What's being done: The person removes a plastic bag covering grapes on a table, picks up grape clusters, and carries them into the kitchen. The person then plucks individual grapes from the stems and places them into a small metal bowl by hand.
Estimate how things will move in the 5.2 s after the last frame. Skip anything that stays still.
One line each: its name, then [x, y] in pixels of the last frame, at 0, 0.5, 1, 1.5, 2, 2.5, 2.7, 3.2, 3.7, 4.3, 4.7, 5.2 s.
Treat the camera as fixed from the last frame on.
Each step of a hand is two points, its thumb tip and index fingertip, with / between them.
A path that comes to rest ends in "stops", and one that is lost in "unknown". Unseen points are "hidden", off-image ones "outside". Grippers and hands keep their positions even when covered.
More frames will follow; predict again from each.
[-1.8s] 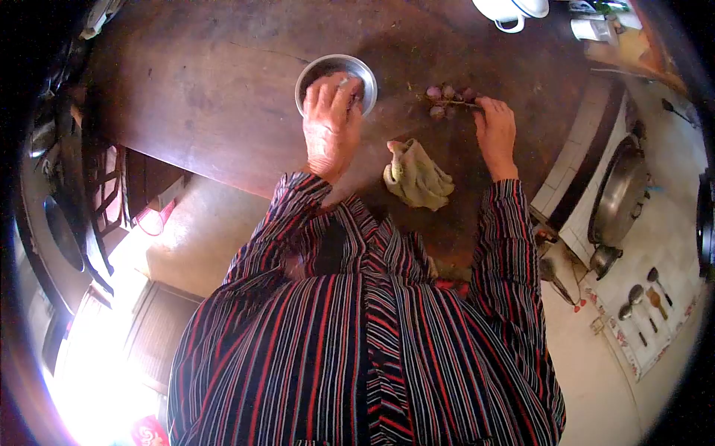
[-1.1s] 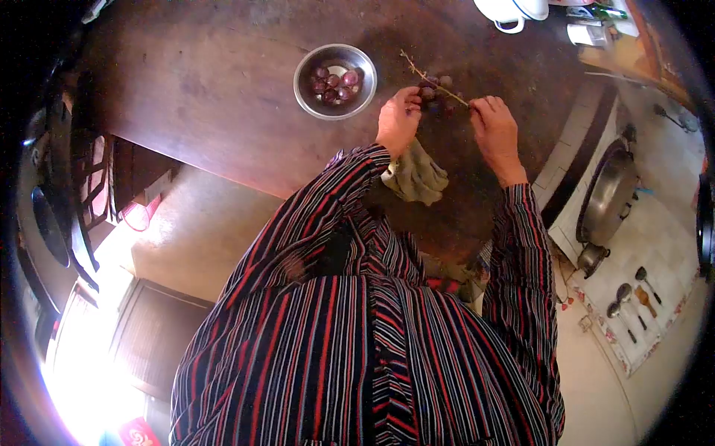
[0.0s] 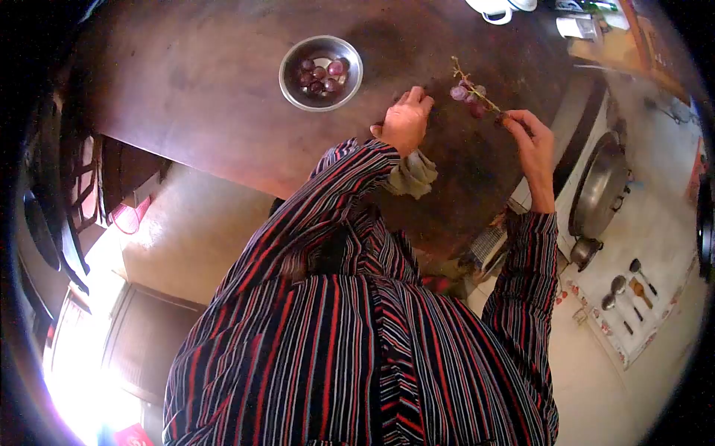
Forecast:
grape bunch on stem: [475, 95] [485, 113] [481, 113] [483, 116] [488, 115] [483, 121] [468, 123] [466, 117] [474, 110] [474, 111] [480, 98] [439, 114]
dark purple grape: hidden [425, 97] [427, 93] [422, 96] [440, 108] [431, 123] [406, 139] hidden hidden hidden hidden hidden
purple grape: hidden hidden hidden hidden hidden hidden hidden hidden [456, 108] [449, 104] [450, 94] [387, 108]
left hand: [423, 120]/[432, 102] [411, 84]/[437, 86] [411, 82]/[435, 77] [409, 83]/[442, 98] [430, 96]/[454, 94] [427, 115]/[446, 119] [398, 128]/[427, 130] [399, 130]/[400, 117] [392, 121]/[396, 98] [453, 119]/[448, 93] [456, 109]/[449, 78] [398, 120]/[396, 87]
right hand: [510, 120]/[508, 116] [517, 135]/[514, 132] [514, 137]/[512, 134] [516, 138]/[514, 136] [520, 136]/[518, 134] [517, 142]/[515, 138] [503, 142]/[501, 138] [501, 137]/[498, 133] [514, 137]/[510, 132] [519, 144]/[515, 138] [534, 138]/[528, 130] [526, 162]/[519, 147]

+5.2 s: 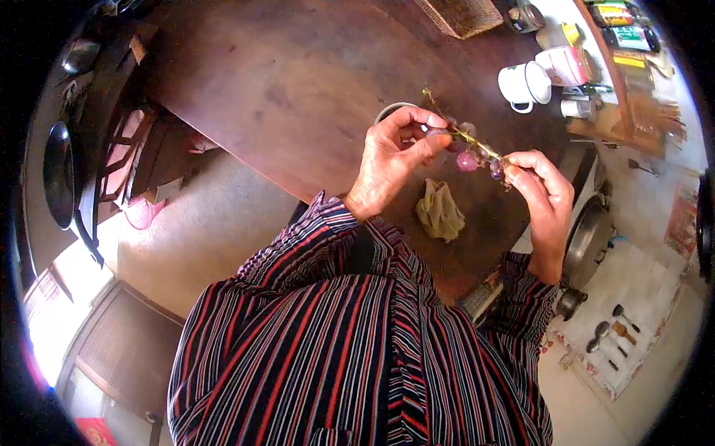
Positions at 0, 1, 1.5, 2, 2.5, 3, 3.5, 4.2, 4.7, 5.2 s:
grape bunch on stem: [465, 140] [474, 146] [491, 170] [534, 159] [507, 157] [453, 141] [449, 141] [446, 153] [447, 163] [466, 172]
purple grape: [436, 134] [317, 194] hidden hidden hidden hidden hidden hidden hidden hidden
purple grape: hidden [453, 143] [471, 163] [521, 153] [484, 149] [410, 128] [404, 126] [406, 140] [411, 143] [404, 138]
left hand: [441, 141]/[442, 123] [325, 196]/[324, 184] [434, 198]/[444, 190] [451, 178]/[464, 162] [463, 166]/[466, 139] [416, 147]/[411, 113] [406, 137]/[407, 108] [385, 120]/[410, 126] [421, 152]/[417, 132] [413, 144]/[410, 132]
right hand: [512, 170]/[508, 162] [521, 169]/[515, 163] [531, 198]/[529, 194] [558, 180]/[554, 178] [546, 186]/[541, 180] [507, 169]/[498, 160] [503, 169]/[497, 159] [505, 175]/[498, 166] [489, 178]/[485, 170] [496, 191]/[493, 188]

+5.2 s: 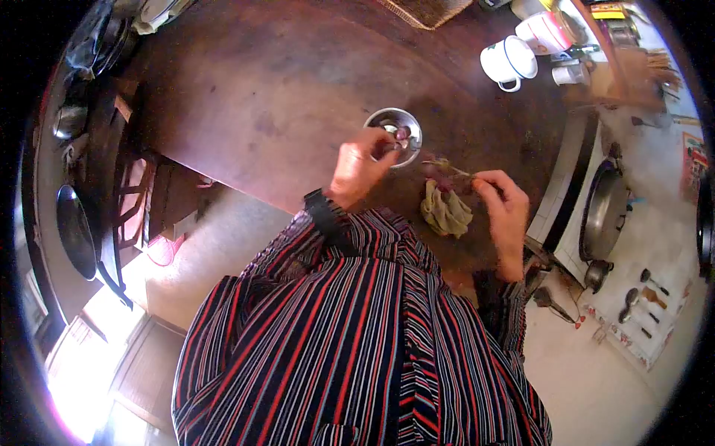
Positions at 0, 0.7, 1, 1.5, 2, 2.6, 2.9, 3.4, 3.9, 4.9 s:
grape bunch on stem: [447, 171] [489, 160] [458, 150] [434, 145] [454, 172] [444, 184] [478, 174] [456, 173] [452, 181] [474, 177]
purple grape: hidden hidden [428, 135] [398, 149] [415, 169] [403, 169] [403, 176] [402, 188] hidden hidden
purple grape: hidden hidden [436, 151] [421, 153] [438, 178] [422, 184] [461, 173] [436, 174] [421, 169] hidden
dark purple grape: hidden hidden hidden hidden hidden [433, 171] [474, 160] [449, 155] [444, 166] [466, 166]
reddish purple grape: hidden hidden [469, 167] [448, 159] [463, 182] [453, 199] [488, 192] [462, 189] [453, 197] [477, 193]
left hand: [395, 154]/[390, 143] [412, 140]/[418, 130] [416, 142]/[434, 130] [385, 139]/[400, 130] [424, 178]/[427, 163] [410, 176]/[413, 167] [393, 165]/[402, 156] [423, 164]/[439, 172] [418, 169]/[418, 159] [405, 135]/[405, 127]
right hand: [479, 184]/[477, 181] [527, 179]/[522, 176] [515, 167]/[505, 162] [494, 158]/[481, 151] [507, 180]/[496, 173] [498, 196]/[491, 195] [525, 195]/[519, 193] [506, 195]/[499, 191] [494, 200]/[491, 195] [514, 195]/[509, 191]

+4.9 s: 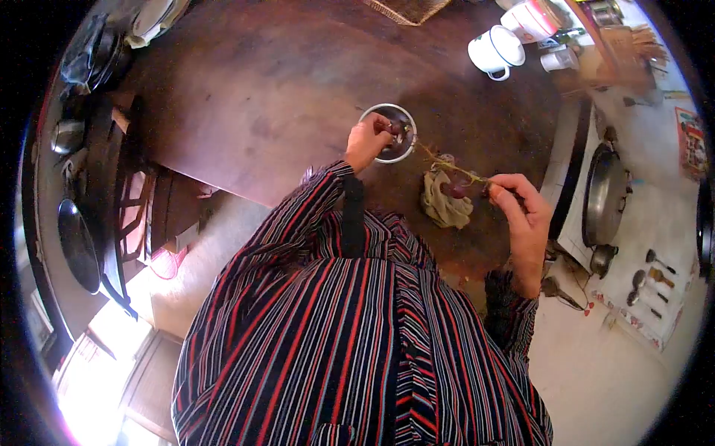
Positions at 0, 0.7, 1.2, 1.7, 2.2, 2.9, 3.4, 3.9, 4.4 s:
grape bunch on stem: [455, 173] [443, 162] [437, 175] [434, 177] [402, 229] [409, 218] [440, 215] [433, 225] [429, 224]
dark purple grape: [446, 162] [420, 149] [405, 167] hidden hidden hidden hidden [333, 161] [330, 157]
reddish purple grape: [459, 188] [450, 179] [448, 195] [451, 197] [397, 214] [398, 201] [367, 149] [367, 157] [364, 146]
left hand: [389, 135]/[389, 127] [411, 174]/[430, 140] [405, 182]/[410, 154] [309, 157]/[321, 146] [376, 186]/[400, 196] [394, 209]/[409, 199] [370, 173]/[373, 145] [366, 181]/[368, 139] [364, 167]/[368, 130]
right hand: [498, 188]/[493, 185] [495, 176]/[484, 170] [493, 190]/[486, 184] [496, 202]/[490, 195] [443, 228]/[434, 217] [454, 225]/[449, 214] [494, 227]/[494, 216] [487, 235]/[489, 225] [486, 233]/[486, 222]

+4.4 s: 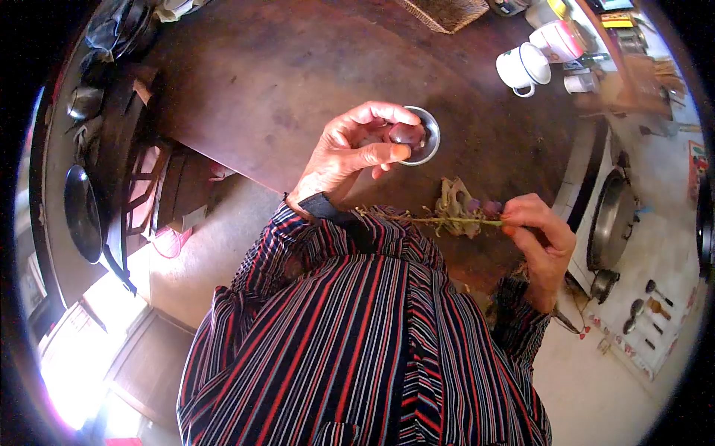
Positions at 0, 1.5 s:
grape bunch on stem: [456, 217] [434, 224]
reddish purple grape: [404, 135] [389, 141]
left hand: [403, 154]/[408, 120] [371, 139]/[392, 118]
right hand: [508, 231]/[510, 220] [490, 239]/[490, 228]

